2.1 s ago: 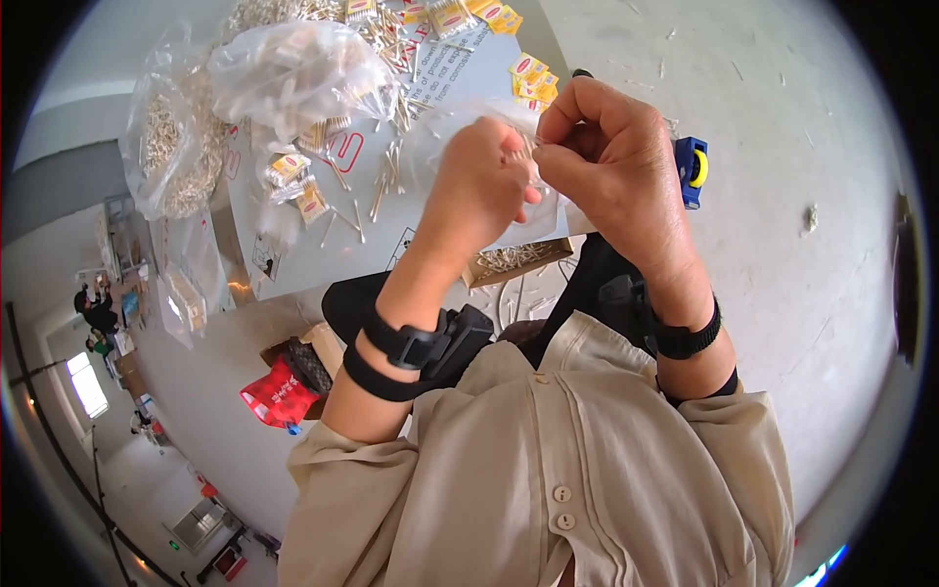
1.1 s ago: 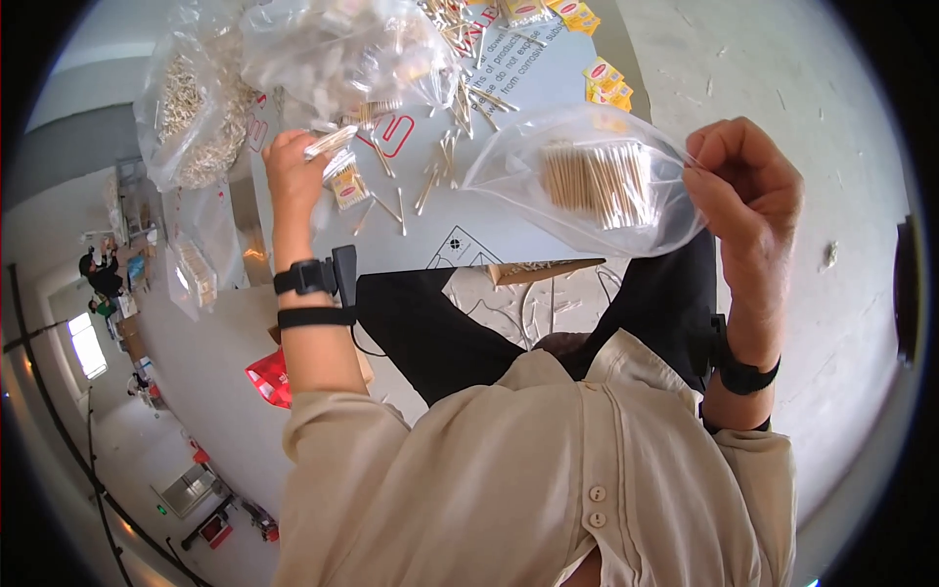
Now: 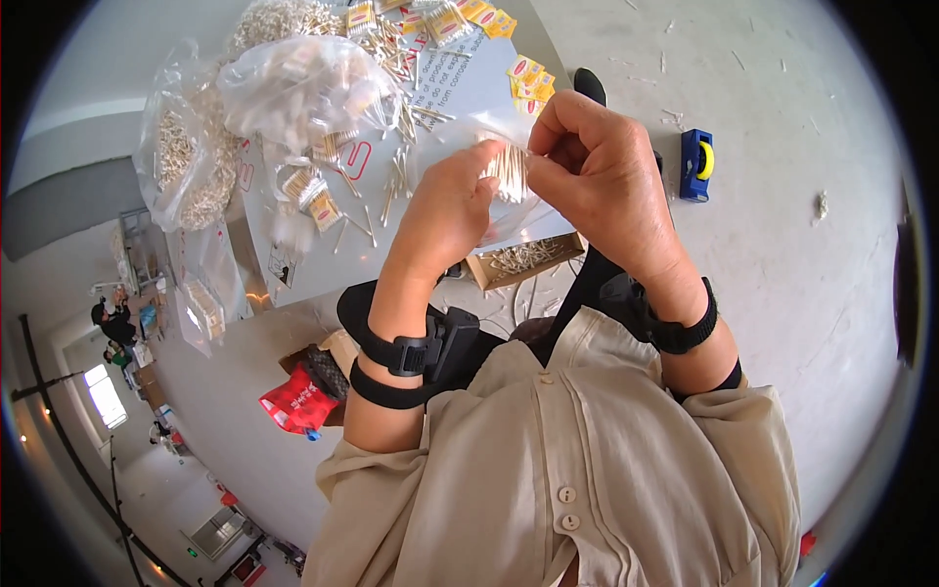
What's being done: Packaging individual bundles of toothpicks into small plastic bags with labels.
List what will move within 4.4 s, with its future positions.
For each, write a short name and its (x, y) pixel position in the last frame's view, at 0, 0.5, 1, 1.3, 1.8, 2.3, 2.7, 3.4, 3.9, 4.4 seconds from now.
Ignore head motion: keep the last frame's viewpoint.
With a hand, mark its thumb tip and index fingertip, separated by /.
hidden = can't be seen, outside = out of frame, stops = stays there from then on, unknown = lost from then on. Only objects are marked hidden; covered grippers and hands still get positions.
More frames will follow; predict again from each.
clear zip bag: (491, 176) (491, 171) (531, 148) (527, 156) (517, 157) (495, 152) (524, 159) (518, 171) (488, 162) (506, 170)
small labeled pack of cotton swabs: (502, 172) (476, 168) hidden hidden hidden hidden hidden hidden hidden hidden
small labeled pack of cotton swabs: (302, 186) (302, 186) (302, 186) (302, 186) (302, 186) (302, 186) (315, 182) (420, 198) (474, 179) (518, 165)
left hand: (498, 195)/(505, 167) (419, 171)/(402, 166) (445, 113)/(437, 125) (454, 107)/(448, 117) (436, 114)/(437, 114) (429, 119)/(423, 124) (308, 190)/(302, 198) (370, 231)/(357, 240) (538, 164)/(534, 158) (416, 184)/(416, 169)
right hand: (538, 162)/(554, 158) (567, 140)/(581, 129) (494, 176)/(495, 171) (492, 184)/(490, 180) (533, 176)/(527, 171) (535, 157)/(520, 137) (599, 159)/(601, 91) (557, 135)/(583, 140) (576, 153)/(570, 140) (588, 150)/(581, 128)

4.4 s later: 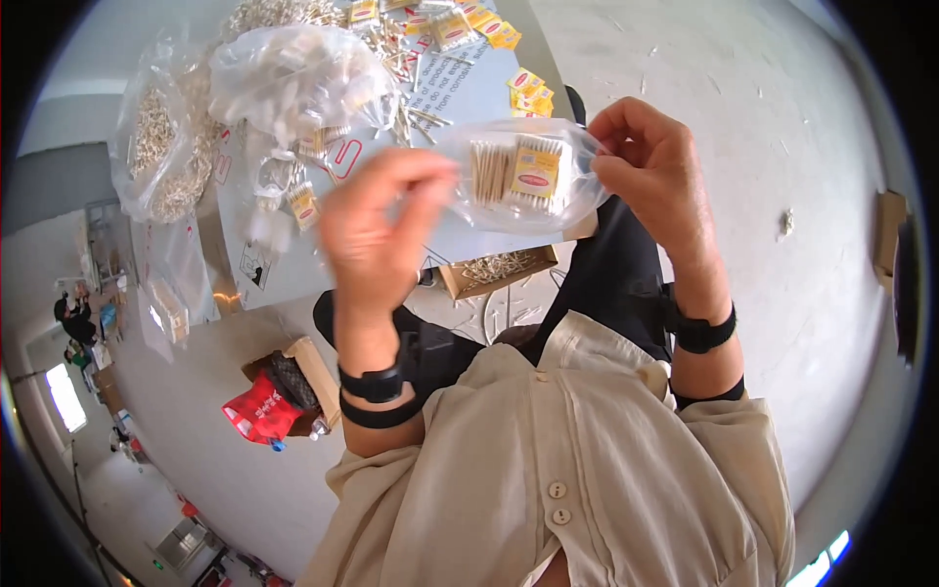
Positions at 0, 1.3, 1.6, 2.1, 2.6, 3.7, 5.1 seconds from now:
clear zip bag: (521, 176) (540, 184) (545, 184) (500, 187) (524, 189) (547, 190) (514, 176)
small labeled pack of cotton swabs: (304, 204) (542, 179) (550, 177) hidden hidden hidden hidden
left hand: (439, 181)/(442, 165) (497, 180)/(501, 166) (515, 223)/(522, 200) (522, 252)/(528, 242) (476, 233)/(487, 223) (509, 146)/(503, 146) (558, 217)/(546, 211)
right hand: (603, 163)/(596, 142) (579, 194)/(597, 201) (589, 192)/(606, 199) (547, 211)/(525, 193) (546, 170)/(543, 158) (534, 173)/(536, 200) (583, 218)/(602, 247)

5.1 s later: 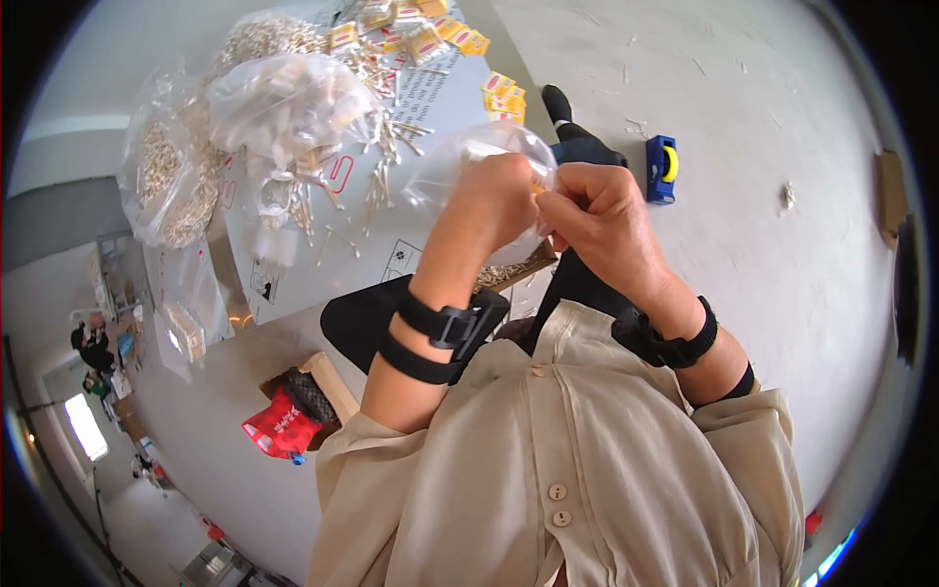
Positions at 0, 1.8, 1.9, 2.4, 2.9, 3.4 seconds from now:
clear zip bag: (477, 169) (543, 182) (536, 175) (524, 180) (507, 176) (525, 181)
small labeled pack of cotton swabs: hidden (542, 185) (536, 178) (517, 177) (510, 177) hidden
small labeled pack of cotton swabs: hidden (311, 142) (311, 142) (326, 153) (341, 179) (529, 182)
left hand: (533, 206)/(522, 202) (522, 164)/(526, 153) (493, 148)/(495, 139) (323, 158)/(320, 148) (345, 195)/(343, 183) (486, 176)/(483, 170)
right hand: (545, 198)/(569, 224) (591, 174)/(592, 168) (591, 173)/(592, 168) (602, 180)/(607, 173) (585, 185)/(587, 181) (562, 196)/(570, 190)

